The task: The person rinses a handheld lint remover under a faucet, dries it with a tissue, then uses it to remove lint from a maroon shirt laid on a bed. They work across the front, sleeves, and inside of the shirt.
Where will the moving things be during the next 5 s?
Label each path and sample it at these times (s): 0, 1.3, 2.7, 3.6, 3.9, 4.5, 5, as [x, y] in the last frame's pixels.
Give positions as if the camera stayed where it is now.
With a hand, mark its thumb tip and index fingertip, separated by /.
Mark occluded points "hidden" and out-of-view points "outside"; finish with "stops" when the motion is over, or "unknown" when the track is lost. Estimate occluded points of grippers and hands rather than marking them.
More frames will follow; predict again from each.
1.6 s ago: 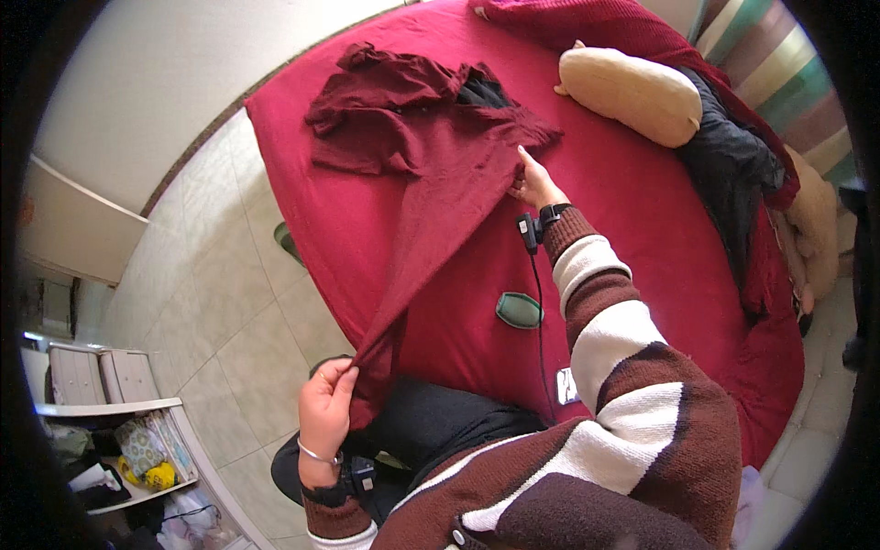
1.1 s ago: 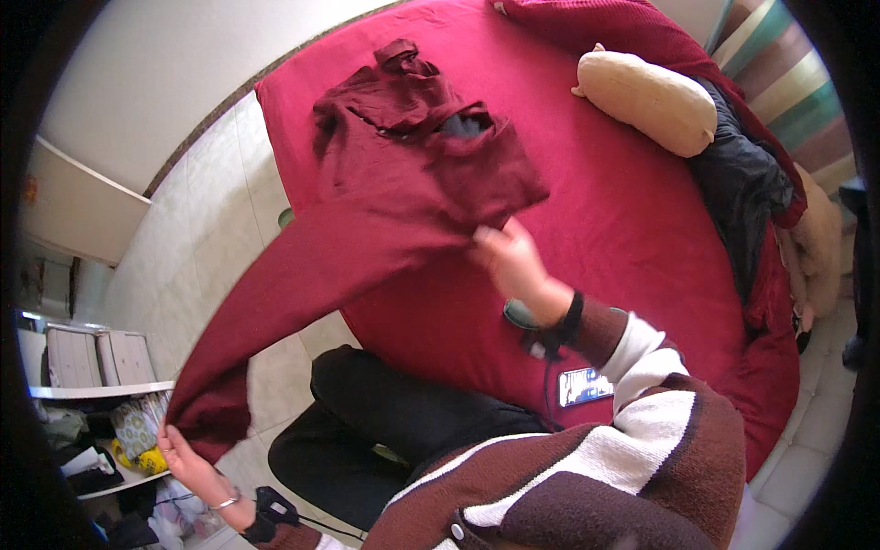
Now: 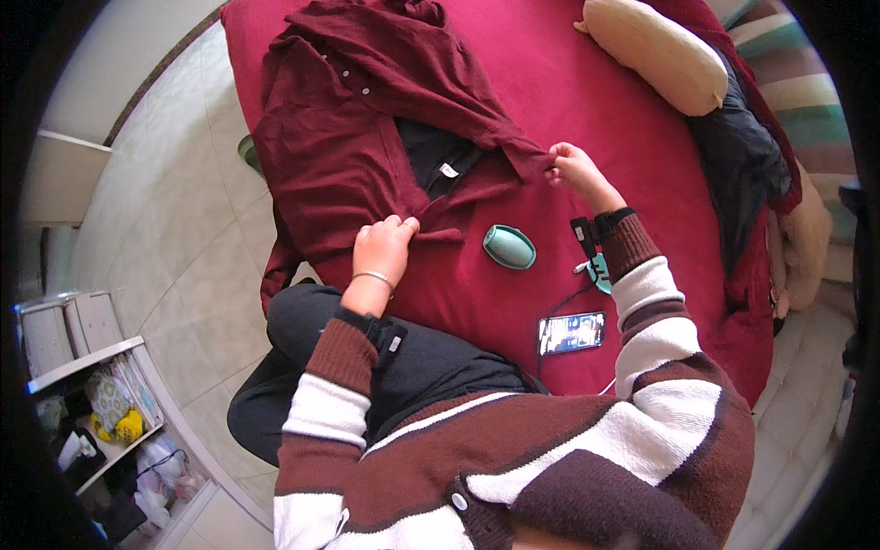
maroon button-up shirt with black inner layer: [371, 117] [381, 143] [383, 146] [373, 146] [371, 147] [369, 150] [365, 152]
green handheld lint remover: [509, 247] [509, 247] [499, 246] [417, 195] [397, 190] [378, 216] [392, 167]
left hand: [400, 240]/[411, 226] [329, 244]/[325, 234] [407, 255]/[403, 249] [404, 260]/[354, 206] [406, 262]/[355, 211] [406, 266]/[353, 222] [404, 272]/[350, 233]
right hand: [551, 156]/[548, 150] [514, 117]/[510, 112] [503, 268]/[498, 220] [414, 194]/[409, 167] [408, 221]/[399, 173] [395, 221]/[379, 186] [397, 192]/[391, 162]

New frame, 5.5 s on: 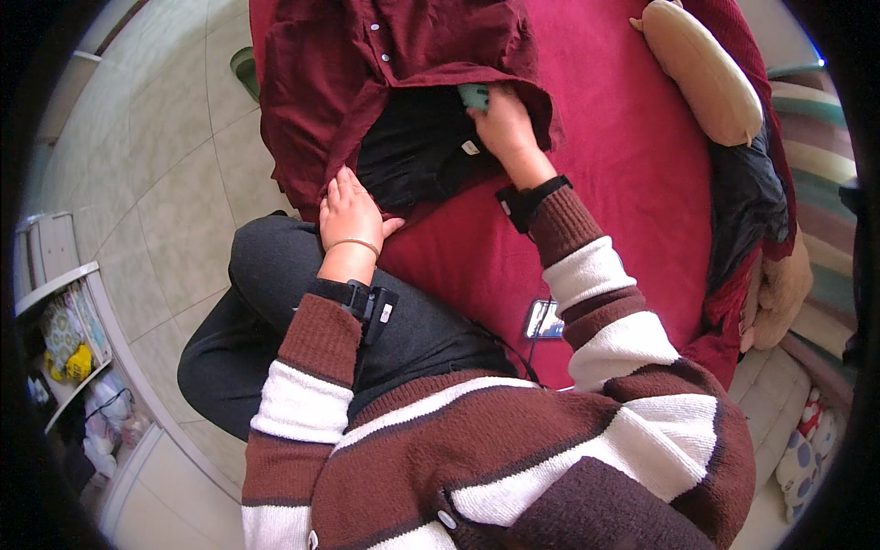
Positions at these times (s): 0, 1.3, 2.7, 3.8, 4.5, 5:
green handheld lint remover: [476, 98] [419, 166] [388, 161] [497, 94] [412, 174] [401, 190]
left hand: [393, 222]/[345, 165] [408, 238]/[417, 219] [409, 254]/[422, 218] stops
right hand: [467, 112]/[479, 86] [430, 191]/[429, 144] [394, 170]/[385, 130] [492, 108]/[506, 87] [429, 192]/[416, 147] [420, 201]/[408, 159]

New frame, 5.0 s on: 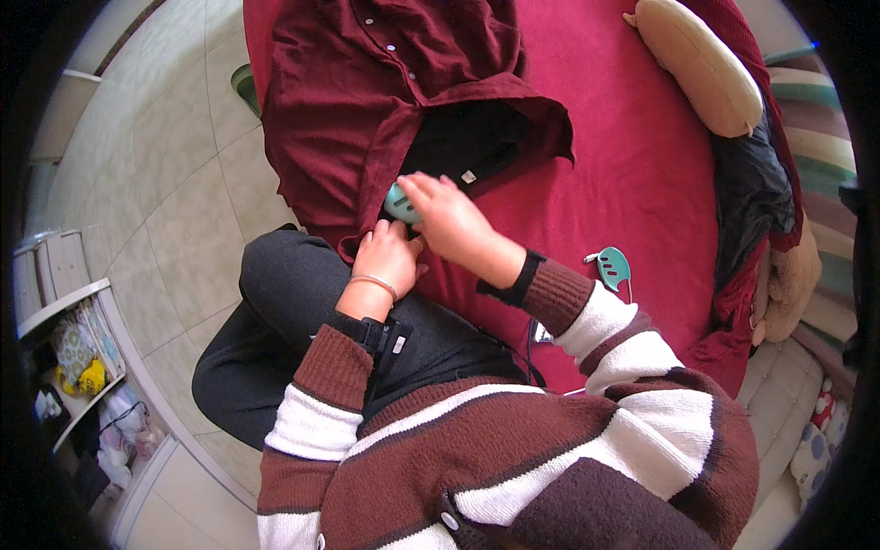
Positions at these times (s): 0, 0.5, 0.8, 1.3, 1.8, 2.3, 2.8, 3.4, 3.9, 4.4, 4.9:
maroon button-up shirt with black inner layer: [399, 94] [393, 85] [401, 88] [405, 94] [410, 94] [410, 110] [404, 124] [406, 117] [407, 114] [407, 121] [407, 121]
green handheld lint remover: [404, 202] [511, 120] [555, 129] [529, 149] [599, 172] [610, 175] [611, 166] [520, 168] [488, 143] [474, 165] [448, 183]
left hand: [420, 267]/[430, 229] [420, 252]/[427, 217] [410, 226]/[424, 193] [402, 249]/[417, 237] [408, 258]/[417, 245] [378, 184]/[364, 171] [341, 183]/[356, 173] [380, 200]/[362, 189] [373, 212]/[366, 206] stops
right hand: [424, 212]/[410, 171] [511, 128]/[512, 106] [574, 125]/[544, 114] [553, 138]/[517, 131] [626, 170]/[590, 149] [637, 174]/[603, 154] [636, 165]/[605, 148] [518, 192]/[529, 148] [481, 155]/[487, 130] [477, 187]/[481, 147] [457, 206]/[457, 164]

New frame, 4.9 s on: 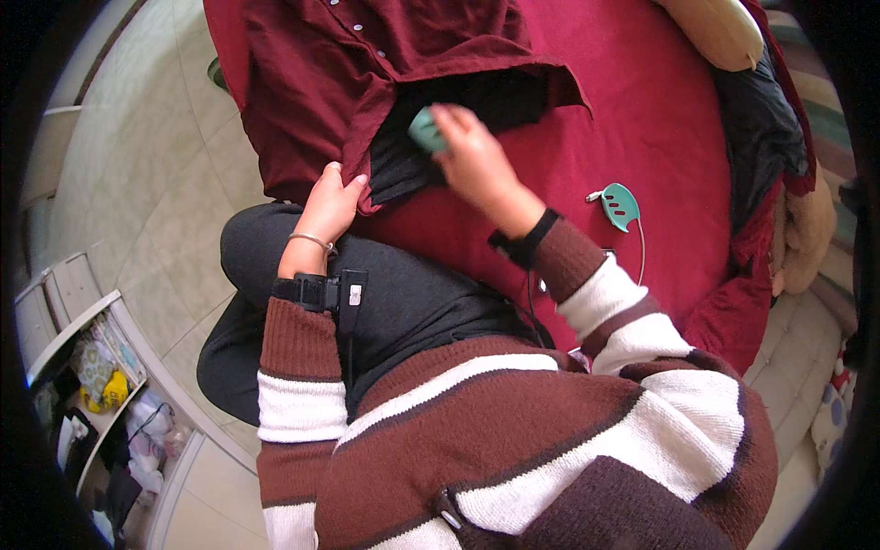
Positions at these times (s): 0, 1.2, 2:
green handheld lint remover: [429, 129] [400, 177] [384, 158]
left hand: [362, 174]/[346, 169] [358, 169]/[344, 162] [349, 159]/[343, 169]
right hand: [442, 153]/[435, 108] [423, 189]/[403, 147] [404, 180]/[380, 138]

